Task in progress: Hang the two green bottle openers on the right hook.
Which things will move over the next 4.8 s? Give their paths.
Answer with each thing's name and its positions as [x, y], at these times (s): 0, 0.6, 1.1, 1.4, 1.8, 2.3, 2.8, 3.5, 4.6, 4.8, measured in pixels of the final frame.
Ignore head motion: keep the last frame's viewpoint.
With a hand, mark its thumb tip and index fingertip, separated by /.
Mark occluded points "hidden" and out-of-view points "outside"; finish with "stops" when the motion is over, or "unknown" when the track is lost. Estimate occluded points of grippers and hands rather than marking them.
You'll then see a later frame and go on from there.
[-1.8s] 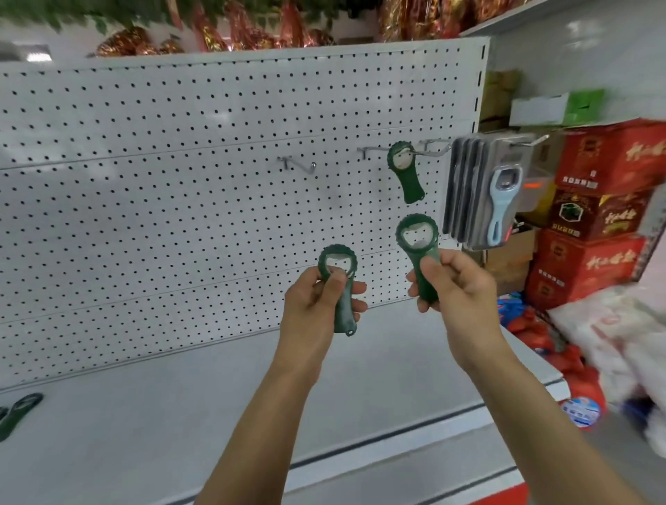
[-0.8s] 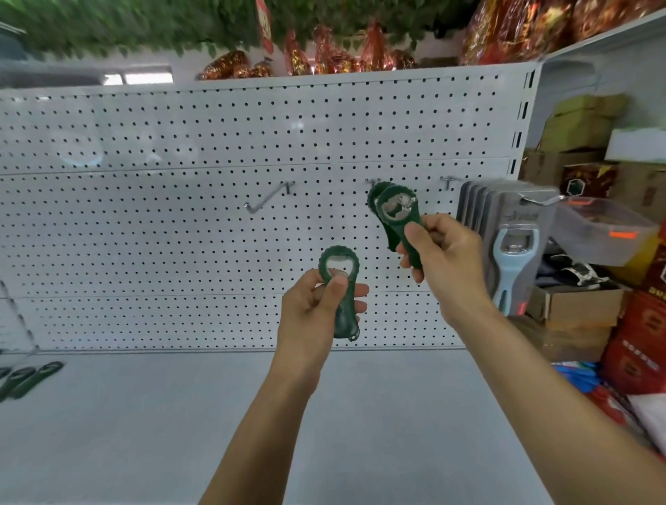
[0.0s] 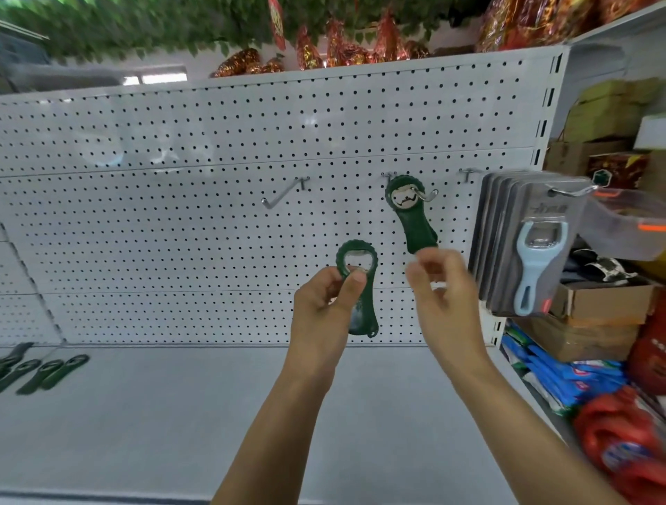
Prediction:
green bottle opener: [359, 285] [427, 234] [423, 221] [417, 216] stops
left hand: [360, 270]/[369, 279] [388, 266]/[395, 260] [393, 296]/[392, 280] [386, 299]/[387, 286] [385, 351]/[379, 334] [259, 502]/[254, 474] outside outside outside outside
right hand: [411, 265]/[413, 259] [432, 257]/[424, 253] [430, 235]/[423, 238] [427, 232]/[420, 234] [415, 344]/[410, 335] [286, 502]/[284, 471] outside outside outside outside

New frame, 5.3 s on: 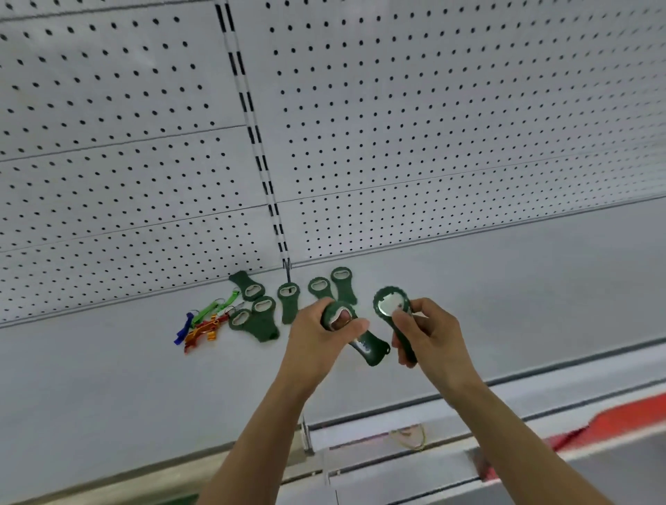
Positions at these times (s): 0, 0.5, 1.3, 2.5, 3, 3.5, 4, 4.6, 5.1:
green bottle opener: [398, 322] outside outside outside outside outside hidden hidden hidden
green bottle opener: [354, 331] outside outside outside outside outside outside outside outside
left hand: [368, 321]/[344, 329] outside outside outside outside outside outside outside outside
right hand: [398, 312]/[396, 319] outside outside outside outside outside outside outside outside

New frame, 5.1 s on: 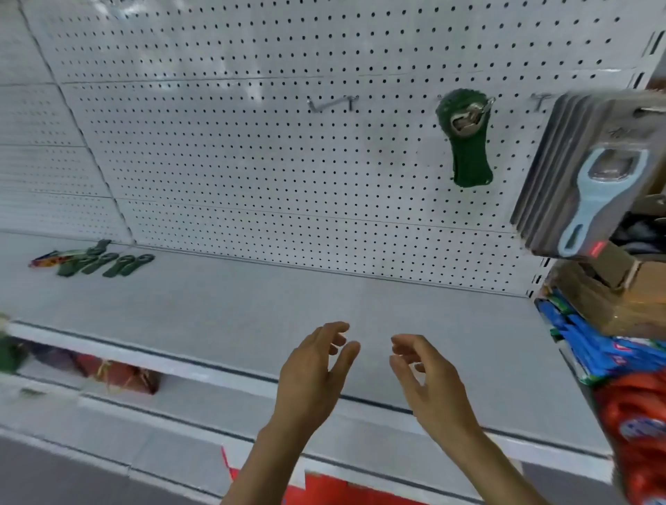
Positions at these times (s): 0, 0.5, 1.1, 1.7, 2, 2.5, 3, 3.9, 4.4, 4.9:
green bottle opener: [137, 263] [137, 263] [137, 263] [137, 263] [137, 263] [135, 265] [107, 264] [141, 351] [257, 319] [379, 218]
green bottle opener: hidden hidden [66, 269] [66, 269] [66, 269] [67, 266] [53, 257] [115, 344] [219, 316] [326, 258]
left hand: [357, 343]/[351, 323] [198, 400]/[202, 387] [8, 358]/[18, 356] [32, 277]/[36, 275] [49, 261]/[46, 259] [66, 268]/[57, 255] [50, 260]/[54, 259] [116, 340]/[120, 340] [225, 310]/[228, 301] [334, 250]/[335, 245]
right hand: [392, 357]/[390, 342] [232, 395]/[232, 382] [52, 354]/[56, 344] [78, 275]/[85, 271] [106, 266]/[121, 264] [127, 267]/[145, 266] [103, 268]/[100, 271] [139, 358]/[134, 356] [260, 327]/[254, 323] [385, 228]/[377, 220]

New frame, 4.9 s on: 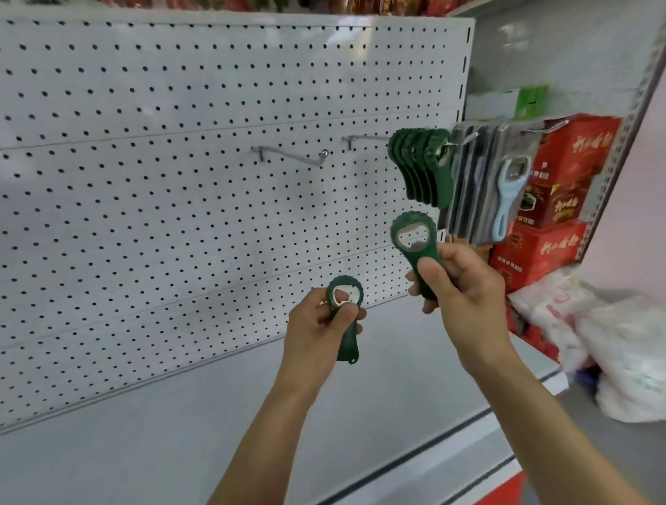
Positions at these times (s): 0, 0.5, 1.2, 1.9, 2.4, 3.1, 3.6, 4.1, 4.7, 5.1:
green bottle opener: [420, 252] [495, 161] [458, 165] [452, 163] [452, 163] hidden hidden hidden hidden hidden
green bottle opener: [347, 317] [402, 263] [409, 258] [423, 252] [471, 212] [449, 171] [439, 170] stops
left hand: [353, 304]/[351, 298] [409, 249]/[399, 233] [417, 242]/[406, 228] [436, 232]/[419, 223] [483, 224]/[467, 205] [480, 264]/[459, 244] [484, 303]/[441, 291] outside/[300, 495] outside outside
right hand: [424, 260]/[418, 254] [494, 170]/[489, 169] [457, 169]/[456, 170] [468, 202]/[469, 183] [483, 229]/[489, 229] [465, 181]/[463, 183] [472, 265]/[463, 247] [355, 485]/[334, 452] outside outside

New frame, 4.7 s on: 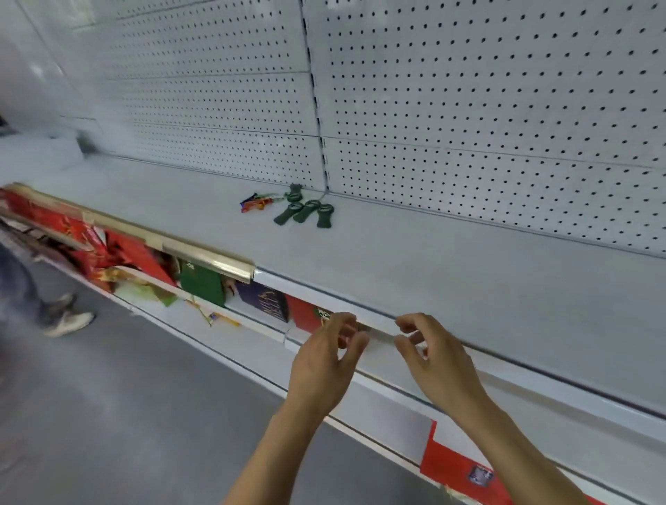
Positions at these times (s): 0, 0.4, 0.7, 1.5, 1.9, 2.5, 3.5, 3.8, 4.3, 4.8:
green bottle opener: [325, 216] [325, 216] [325, 216] [320, 212] [326, 209] [486, 300] outside outside hidden hidden
green bottle opener: [288, 212] [288, 212] [288, 212] [288, 207] [293, 196] [426, 274] outside outside outside outside
left hand: [369, 334]/[361, 320] [310, 254]/[306, 246] [297, 216]/[292, 211] [284, 213]/[285, 204] [292, 204]/[294, 205] [429, 289]/[430, 287] outside outside outside outside
right hand: [396, 337]/[394, 323] [340, 256]/[341, 249] [323, 222]/[328, 218] [322, 218]/[327, 216] [322, 217]/[324, 216] [478, 313]/[476, 319] outside outside unknown

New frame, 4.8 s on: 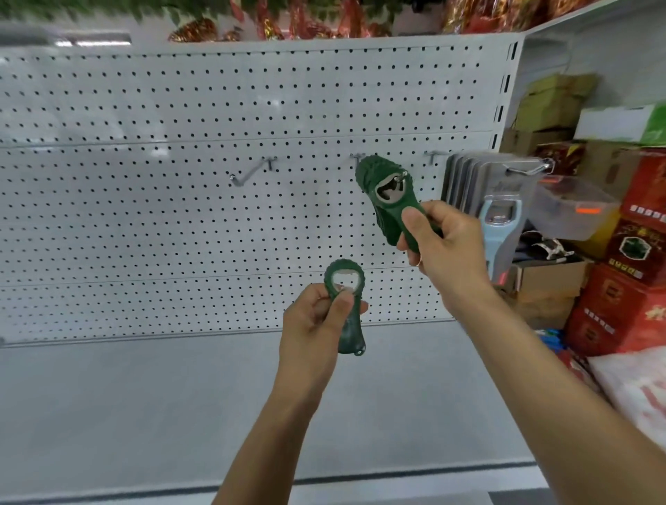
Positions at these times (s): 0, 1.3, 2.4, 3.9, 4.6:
green bottle opener: [347, 304] [407, 200] [394, 210] hidden hidden
left hand: [347, 291]/[354, 291] [379, 337]/[372, 313] [244, 487]/[234, 449] outside outside
right hand: [409, 209]/[402, 225] [420, 224]/[413, 219] [290, 462]/[284, 432] outside outside

